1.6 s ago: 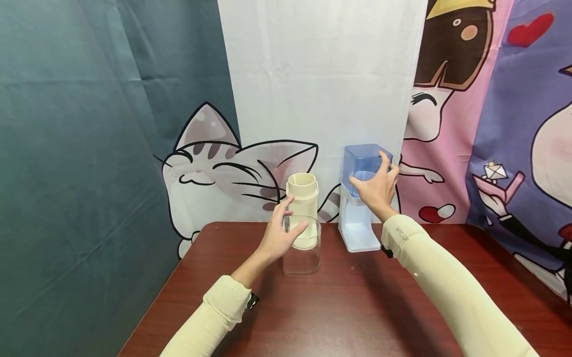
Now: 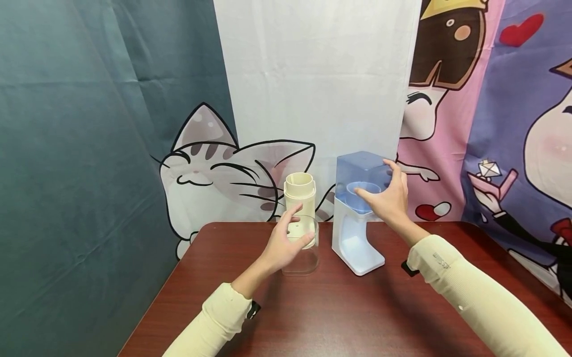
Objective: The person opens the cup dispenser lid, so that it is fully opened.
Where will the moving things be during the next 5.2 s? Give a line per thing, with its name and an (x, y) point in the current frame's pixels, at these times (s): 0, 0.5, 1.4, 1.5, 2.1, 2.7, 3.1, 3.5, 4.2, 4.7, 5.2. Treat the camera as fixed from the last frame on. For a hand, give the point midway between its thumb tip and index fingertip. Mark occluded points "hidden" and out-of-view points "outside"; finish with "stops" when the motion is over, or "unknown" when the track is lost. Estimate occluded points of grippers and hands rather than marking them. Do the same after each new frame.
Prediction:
translucent blue dispenser lid: (362, 182) (363, 194) (363, 229) (364, 231) (361, 234) (361, 233) (361, 234) (361, 234) (357, 236) (365, 234) (374, 228)
pale blue-white cup dispenser base: (356, 230) (357, 246) (356, 285) (356, 287) stops
left hand: (308, 219) (312, 226) (326, 248) (328, 251) (332, 258) (336, 258) (335, 259) (335, 260) (341, 264) (340, 261) (339, 258)
right hand: (371, 174) (377, 187) (389, 223) (389, 225) (384, 225) (382, 229) (382, 231) (379, 227) (378, 239) (382, 228) (393, 219)

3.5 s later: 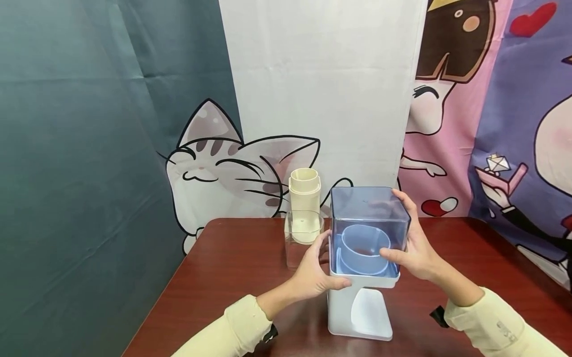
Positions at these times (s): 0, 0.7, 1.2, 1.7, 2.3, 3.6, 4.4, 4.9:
translucent blue dispenser lid: (367, 229) (363, 230) (371, 229) (381, 222) (410, 213) (434, 231) (441, 240) (433, 248)
pale blue-white cup dispenser base: (361, 286) (361, 287) (364, 287) (365, 285) (365, 280) (361, 268) (360, 259) (363, 256)
left hand: (341, 255) (347, 259) (346, 256) (345, 253) (346, 249) (341, 238) (338, 232) (349, 234)
right hand: (386, 222) (385, 233) (388, 223) (400, 213) (434, 207) (461, 228) (467, 241) (458, 246)

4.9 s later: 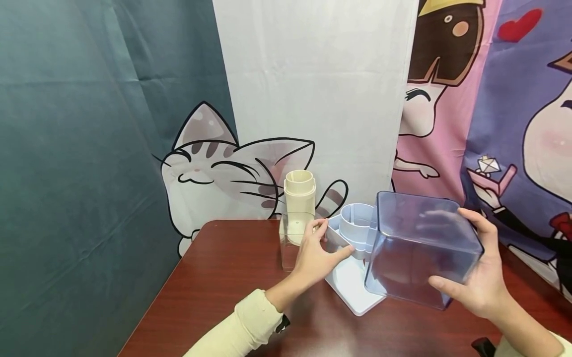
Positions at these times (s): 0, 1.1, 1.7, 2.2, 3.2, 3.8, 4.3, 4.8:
translucent blue dispenser lid: (421, 248) (398, 263) (384, 268) (375, 273) (370, 268) (359, 264) (356, 253) (351, 246)
pale blue-white cup dispenser base: (356, 257) (352, 248) (351, 236) (350, 229) (346, 215) (344, 210) (342, 207) (343, 205)
left hand: (342, 235) (342, 225) (344, 219) (343, 211) (337, 197) (336, 193) (334, 190) (334, 187)
right hand: (445, 246) (418, 263) (403, 262) (391, 268) (386, 261) (371, 254) (364, 243) (359, 235)

